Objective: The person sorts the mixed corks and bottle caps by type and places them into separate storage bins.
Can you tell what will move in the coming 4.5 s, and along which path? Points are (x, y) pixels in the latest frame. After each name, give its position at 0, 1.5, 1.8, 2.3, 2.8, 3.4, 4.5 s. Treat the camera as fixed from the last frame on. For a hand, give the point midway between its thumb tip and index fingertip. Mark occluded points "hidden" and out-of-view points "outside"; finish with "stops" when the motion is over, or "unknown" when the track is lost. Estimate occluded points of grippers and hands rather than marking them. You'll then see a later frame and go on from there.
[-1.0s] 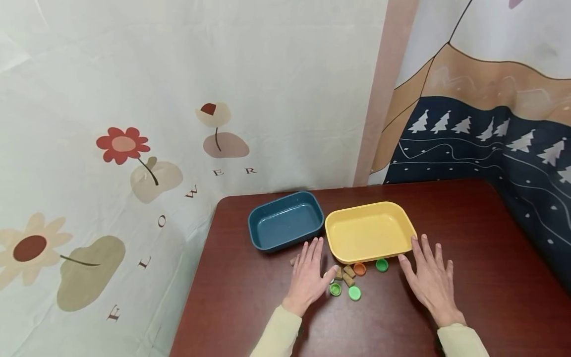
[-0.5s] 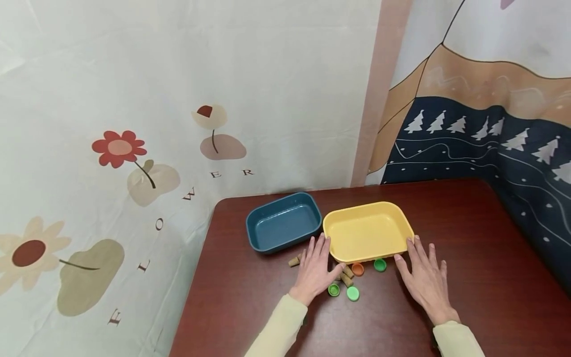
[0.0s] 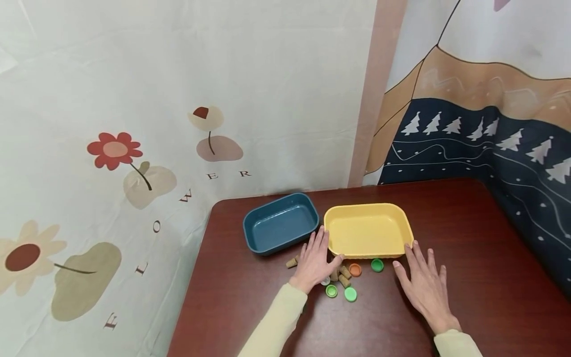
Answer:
brown cork: (292, 263) (292, 263) (292, 263) (292, 263) (292, 267) (309, 257) (353, 234)
left hand: (328, 243) (292, 270) (288, 267) (286, 266) (284, 269) (303, 259) (347, 237)
right hand: (395, 253) (397, 235) stops

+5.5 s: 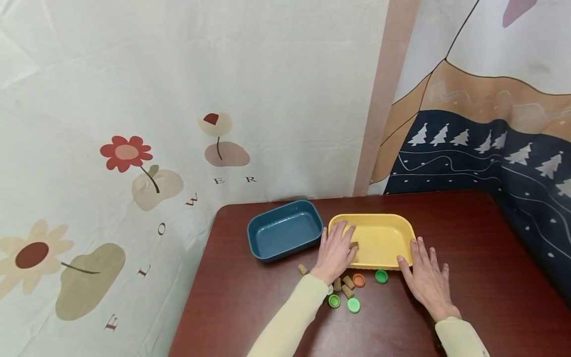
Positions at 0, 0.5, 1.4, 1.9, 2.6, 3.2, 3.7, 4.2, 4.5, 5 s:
brown cork: (302, 270) (302, 270) (302, 270) (302, 270) (307, 274) (307, 276) (314, 277) (330, 267) (341, 263) (351, 257)
left hand: (348, 237) (332, 254) (303, 274) (305, 270) (300, 278) (298, 279) (306, 279) (324, 269) (335, 263) (346, 256)

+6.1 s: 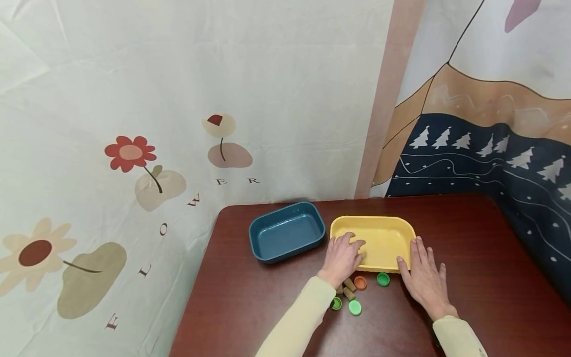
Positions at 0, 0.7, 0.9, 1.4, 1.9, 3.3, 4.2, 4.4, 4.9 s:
left hand: (357, 249) (350, 253) (346, 258) (328, 271) (326, 283) (337, 288) stops

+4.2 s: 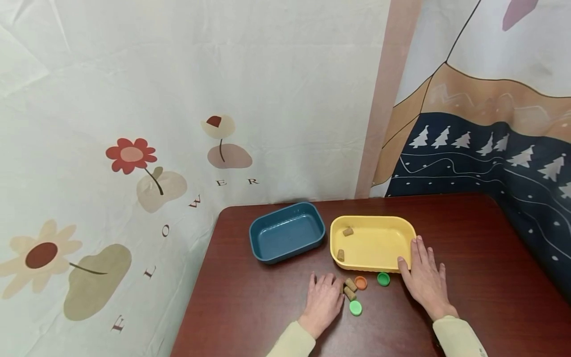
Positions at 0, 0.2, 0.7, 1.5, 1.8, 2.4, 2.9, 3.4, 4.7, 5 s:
brown cork: (342, 287) (341, 286) (338, 286) (355, 265) (359, 256) (360, 247) hidden hidden (354, 244) (354, 244)
left hand: (335, 289) (335, 290) (333, 285) (350, 265) (354, 256) (355, 249) (352, 248) (352, 244) (355, 280) (354, 287)

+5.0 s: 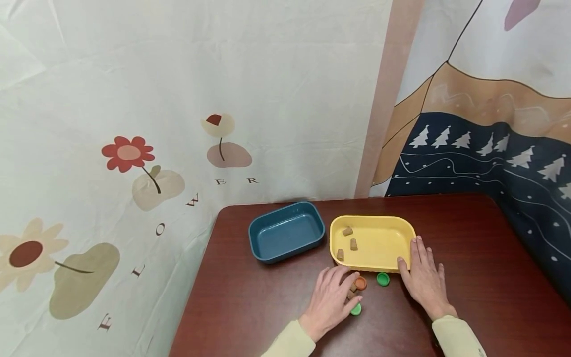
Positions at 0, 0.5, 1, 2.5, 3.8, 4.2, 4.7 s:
brown cork: (351, 285) (351, 285) (351, 285) (355, 286) (353, 264) (357, 252) (364, 246)
left hand: (353, 287) (352, 291) (350, 289) (347, 287) (343, 264) (349, 252) (356, 246)

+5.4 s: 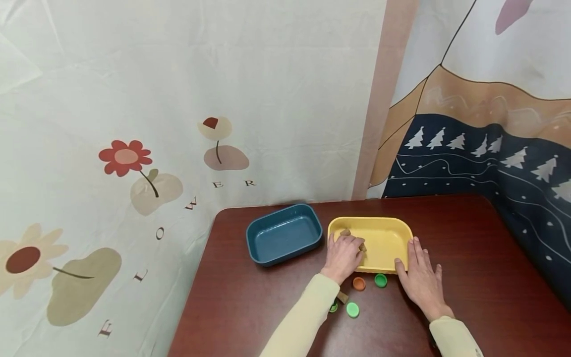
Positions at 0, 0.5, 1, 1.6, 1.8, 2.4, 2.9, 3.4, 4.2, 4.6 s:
brown cork: (362, 248) (349, 263) stops
brown cork: (343, 297) (343, 297) (343, 297) (343, 297) (343, 297) (343, 297) (343, 297) (339, 300) (350, 291) (360, 282)
left hand: (354, 248) (351, 245) (337, 259) (330, 264) (327, 265) (307, 274) (300, 280) (300, 283) (315, 279) (325, 276)

